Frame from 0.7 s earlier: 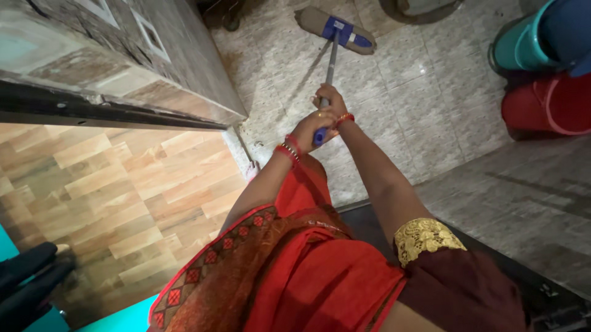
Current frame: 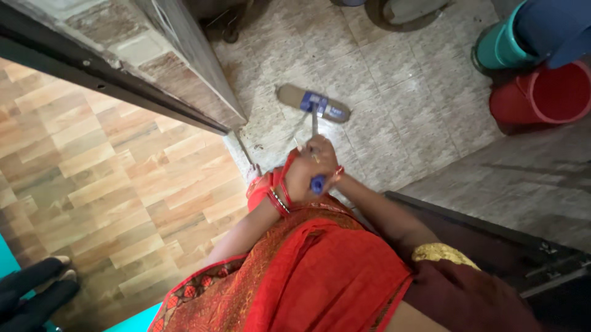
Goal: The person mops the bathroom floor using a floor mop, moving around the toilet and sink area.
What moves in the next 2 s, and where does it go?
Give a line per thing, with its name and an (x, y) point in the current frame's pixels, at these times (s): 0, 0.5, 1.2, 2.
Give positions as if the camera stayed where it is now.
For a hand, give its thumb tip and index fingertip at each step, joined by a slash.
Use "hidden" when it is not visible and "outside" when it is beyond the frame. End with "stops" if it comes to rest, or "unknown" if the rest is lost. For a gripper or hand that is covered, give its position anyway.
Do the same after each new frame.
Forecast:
flat floor mop with blue head and grey handle: (315, 120) (328, 63) (325, 89) (335, 52)
left hand: (336, 180)/(326, 177) (337, 112)/(331, 115) (337, 161)/(329, 159) (343, 125)/(339, 124)
right hand: (302, 148)/(312, 153) (311, 93)/(319, 100) (309, 130)/(317, 133) (318, 96)/(322, 98)

